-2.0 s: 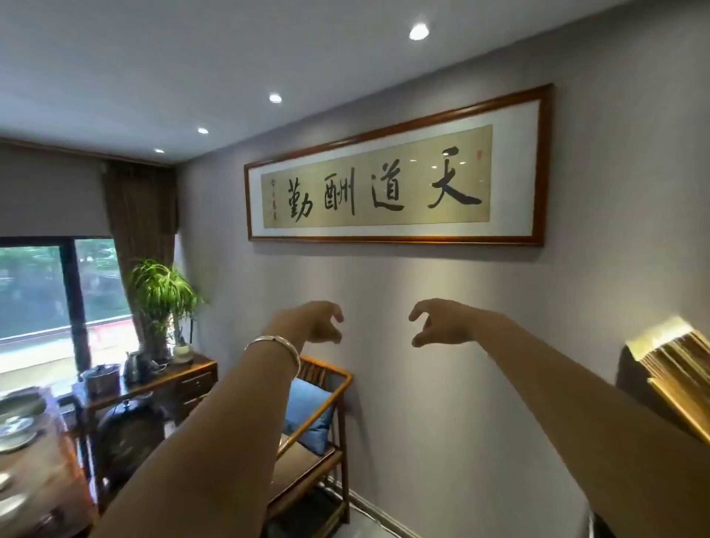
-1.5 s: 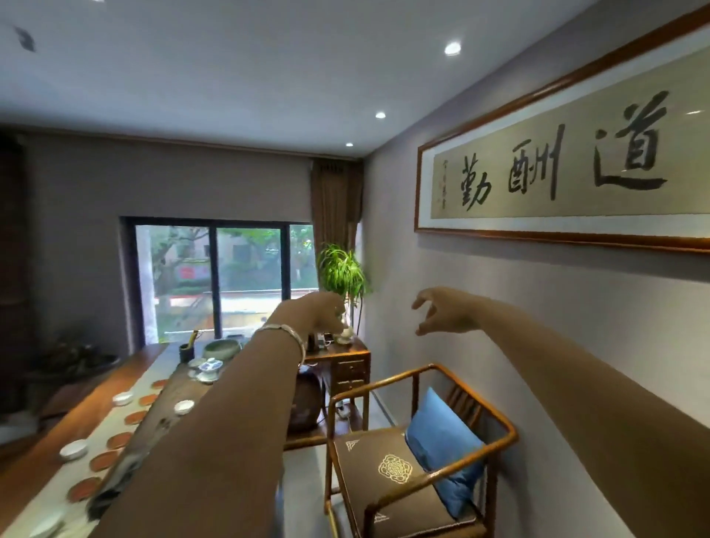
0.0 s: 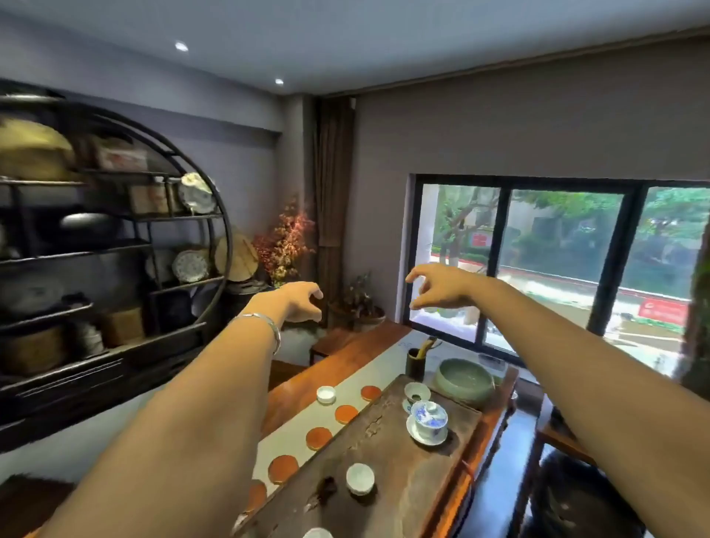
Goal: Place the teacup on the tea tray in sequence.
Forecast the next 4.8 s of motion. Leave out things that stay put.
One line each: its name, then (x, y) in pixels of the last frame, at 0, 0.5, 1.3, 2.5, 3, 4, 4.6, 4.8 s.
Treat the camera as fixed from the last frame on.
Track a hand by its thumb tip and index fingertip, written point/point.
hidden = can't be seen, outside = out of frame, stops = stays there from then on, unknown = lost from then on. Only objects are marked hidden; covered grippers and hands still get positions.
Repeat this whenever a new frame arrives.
small white teacup: (317, 534) (317, 534) (317, 534) (251, 484) (205, 512) (205, 521) stops
small white teacup: (359, 479) (359, 479) (359, 479) (290, 454) (249, 486) stops
left hand: (320, 316)/(319, 296) (264, 339)/(253, 328) (302, 492)/(284, 479) (270, 481)/(238, 482) (223, 507)/(191, 511) (197, 513)/(157, 516) outside outside
right hand: (410, 307)/(408, 283) (334, 319)/(324, 305) (332, 463)/(319, 445) (291, 468)/(282, 447) (246, 496)/(242, 475) (229, 480)/(233, 451) (233, 463)/(238, 438) (234, 460)/(240, 439)

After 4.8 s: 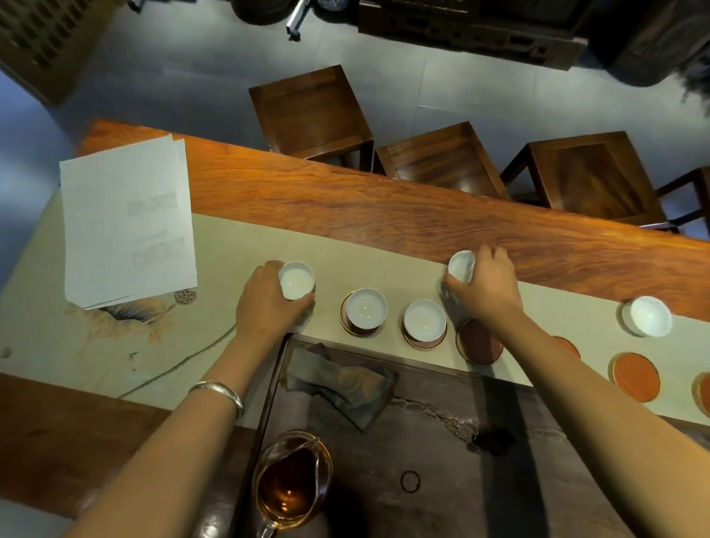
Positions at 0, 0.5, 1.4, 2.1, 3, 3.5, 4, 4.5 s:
small white teacup: (295, 281) (404, 283) (506, 337) stops
small white teacup: (463, 267) (560, 306) (574, 357) stops
small white teacup: (648, 316) (648, 316) (648, 316) (650, 316) (636, 311) (648, 359) (642, 368) (652, 374)
left hand: (313, 296)/(284, 269) (417, 307)/(396, 266) (514, 361)/(502, 317) (486, 402)/(465, 361) (474, 412)/(446, 374) (475, 412)/(447, 374) (478, 413)/(448, 374) (475, 420)/(448, 378)
right hand: (445, 274)/(475, 253) (540, 312)/(572, 299) (561, 360)/(586, 333) (647, 338)/(678, 321) (624, 328)/(661, 313) (639, 381)/(679, 362) (628, 389)/(679, 363) (599, 398)/(623, 364)

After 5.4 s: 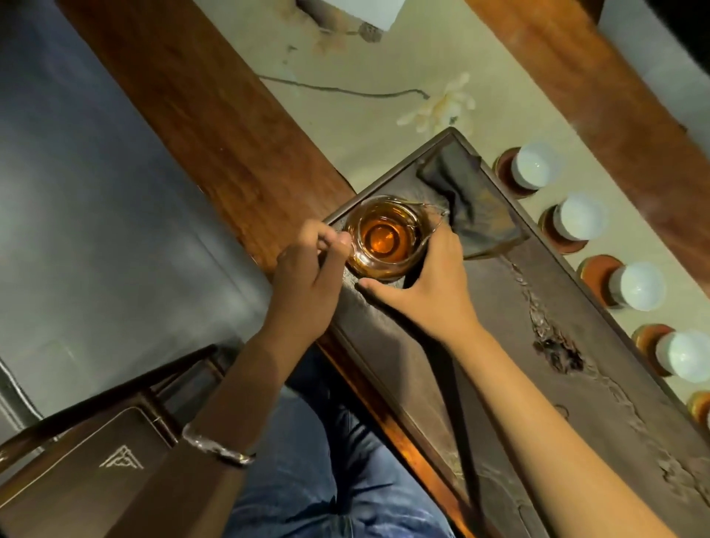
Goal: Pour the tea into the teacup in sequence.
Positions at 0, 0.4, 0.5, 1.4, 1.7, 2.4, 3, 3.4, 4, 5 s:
glass tea pitcher: (385, 237) (394, 233) (406, 230) (510, 160) (526, 131) (537, 121) (532, 121) (533, 119) (530, 122) (526, 122)
left hand: (348, 234)/(350, 243) (366, 223)/(357, 242) (378, 214)/(369, 241) (502, 121)/(491, 134) (548, 74)/(505, 104) (558, 72)/(518, 99) (564, 67)/(520, 95) (567, 60)/(525, 90) (564, 66)/(521, 92) (558, 68)/(517, 90)
right hand: (359, 279)/(413, 212) (363, 268)/(412, 202) (374, 266)/(427, 195) (458, 176)/(530, 144) (467, 150)/(549, 124) (489, 133)/(548, 114) (490, 131)/(530, 126) (493, 128)/(527, 127) (492, 130)/(523, 131) (489, 126)/(522, 130)

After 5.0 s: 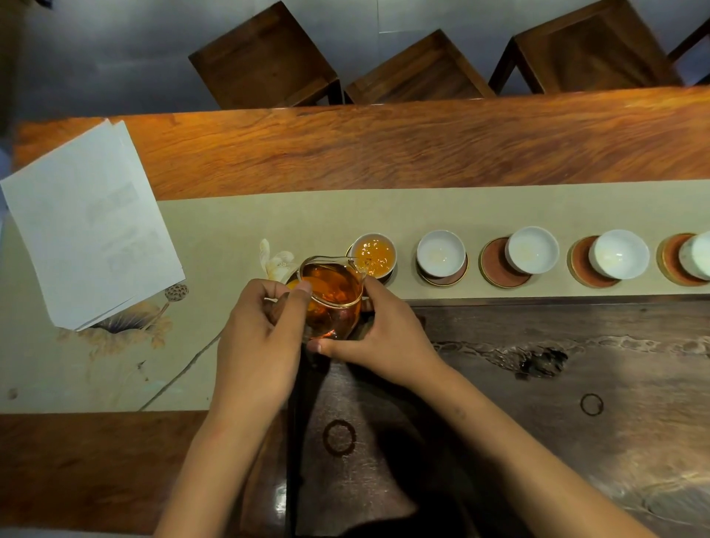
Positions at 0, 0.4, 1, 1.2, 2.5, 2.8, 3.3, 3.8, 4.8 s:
glass tea pitcher: (327, 297) (328, 299) (328, 299) (328, 301) (419, 306) (428, 305) (435, 304) stops
left hand: (300, 280)/(296, 299) (301, 278)/(297, 299) (298, 280)/(299, 301) (296, 293)/(297, 310) (399, 307)/(388, 315) (401, 284)/(390, 304) (414, 275)/(391, 294) (422, 268)/(392, 287) (426, 262)/(390, 283)
right hand: (307, 344)/(335, 275) (309, 344)/(335, 277) (308, 347)/(335, 279) (310, 347)/(337, 272) (405, 357)/(428, 276) (411, 353)/(432, 283) (421, 353)/(436, 289) (411, 343)/(433, 288) (410, 341)/(428, 286)

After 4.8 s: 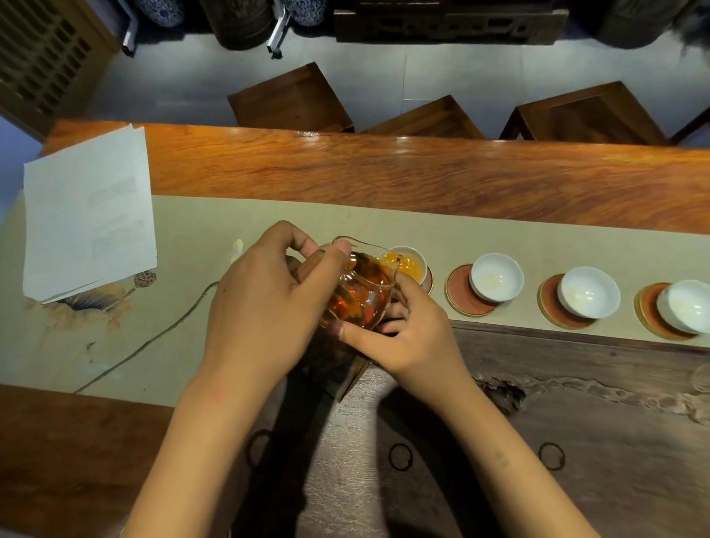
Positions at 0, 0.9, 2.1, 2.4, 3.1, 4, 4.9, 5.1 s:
glass tea pitcher: (357, 287) (353, 283) (353, 276) (372, 275) (451, 307) (361, 317) (371, 314) (396, 311)
left hand: (344, 237)/(316, 263) (346, 226)/(314, 251) (320, 266)/(309, 281) (334, 275)/(322, 289) (393, 311)/(394, 329) (291, 342)/(302, 343) (305, 323)/(317, 332) (330, 314)/(344, 328)
right hand: (331, 328)/(358, 274) (325, 325)/(354, 273) (333, 334)/(389, 242) (348, 339)/(417, 234) (547, 313)/(553, 282) (482, 301)/(512, 246) (466, 298)/(509, 251) (462, 347)/(495, 273)

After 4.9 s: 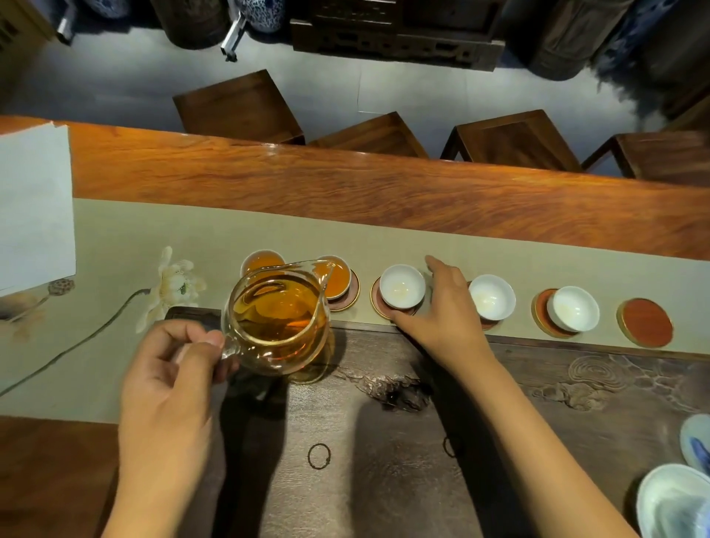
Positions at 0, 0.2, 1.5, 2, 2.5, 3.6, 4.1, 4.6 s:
glass tea pitcher: (276, 319) (298, 316) (363, 320) (361, 317) (367, 309) stops
left hand: (210, 329)/(216, 338) (234, 321)/(243, 333) (350, 287)/(323, 302) (357, 279)/(325, 294) (364, 268)/(331, 282) (369, 262)/(334, 277) (375, 259)/(334, 278) (380, 256)/(339, 277)
right hand: (383, 304)/(424, 260) (367, 349)/(403, 280) (335, 370)/(368, 312) (335, 369)/(359, 318) (339, 357)/(364, 310) (340, 355)/(363, 308) (342, 357)/(362, 315) (338, 355)/(360, 314)

